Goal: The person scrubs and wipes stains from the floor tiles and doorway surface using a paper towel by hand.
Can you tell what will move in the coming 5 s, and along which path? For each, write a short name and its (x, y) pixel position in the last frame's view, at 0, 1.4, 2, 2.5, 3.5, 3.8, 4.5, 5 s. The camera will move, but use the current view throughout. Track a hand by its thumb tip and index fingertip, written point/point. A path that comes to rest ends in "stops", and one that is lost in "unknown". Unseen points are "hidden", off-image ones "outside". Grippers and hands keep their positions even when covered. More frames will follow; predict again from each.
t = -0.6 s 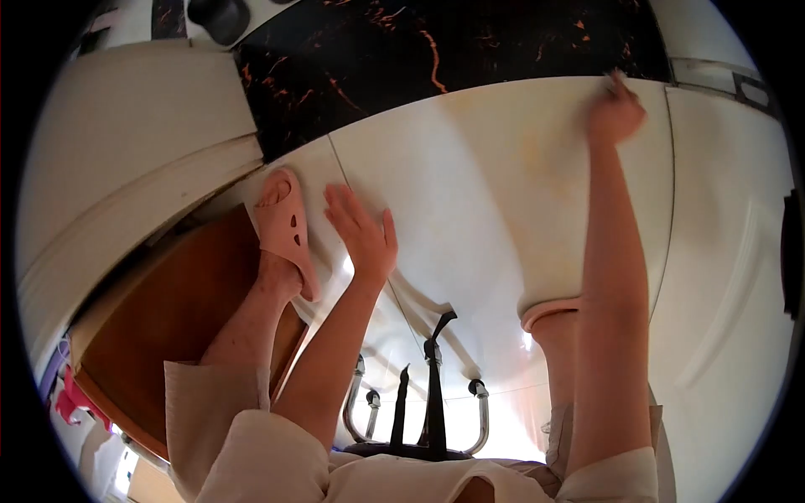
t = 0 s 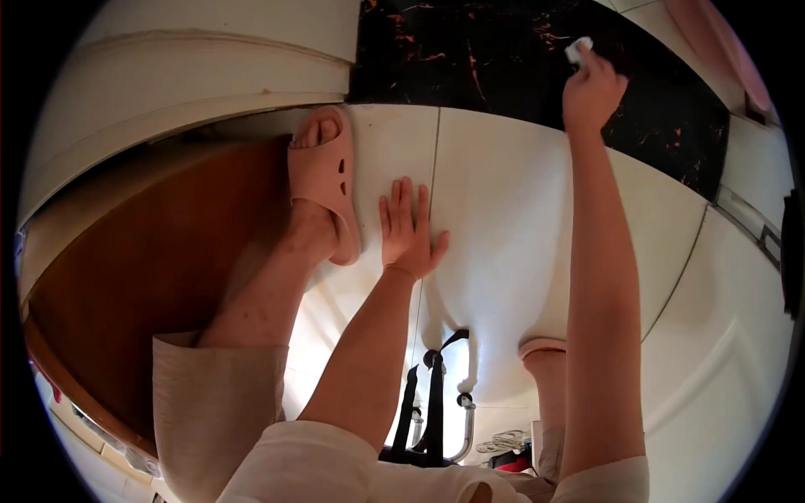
small white paper towel wad: (579, 50) (507, 276) (519, 397) (493, 267) (373, 230) (381, 264) (395, 311) (387, 314)
left hand: (443, 228)/(420, 184) (455, 265)/(441, 234) (422, 404)/(415, 388) (368, 305)/(338, 291) (366, 300)/(338, 287) (364, 303)/(339, 287) stops
right hand: (574, 62)/(565, 42) (511, 286)/(504, 269) (521, 400)/(528, 393) (490, 275)/(487, 264) (388, 240)/(370, 235) (401, 273)/(381, 267) (408, 319)/(389, 312) (393, 325)/(383, 316)

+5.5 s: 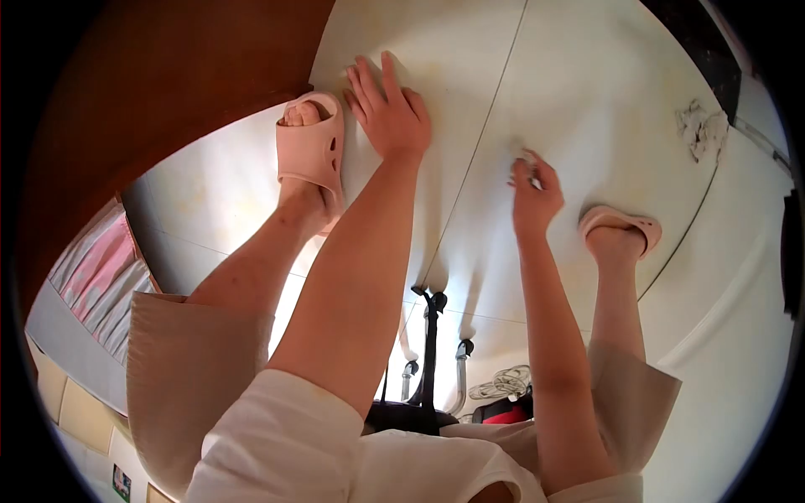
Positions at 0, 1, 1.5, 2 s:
large crumpled dirty paper towel: (702, 130) (521, 12) hidden hidden
left hand: (404, 86)/(386, 51) (467, 214)/(460, 200) (605, 172)/(592, 133) unknown

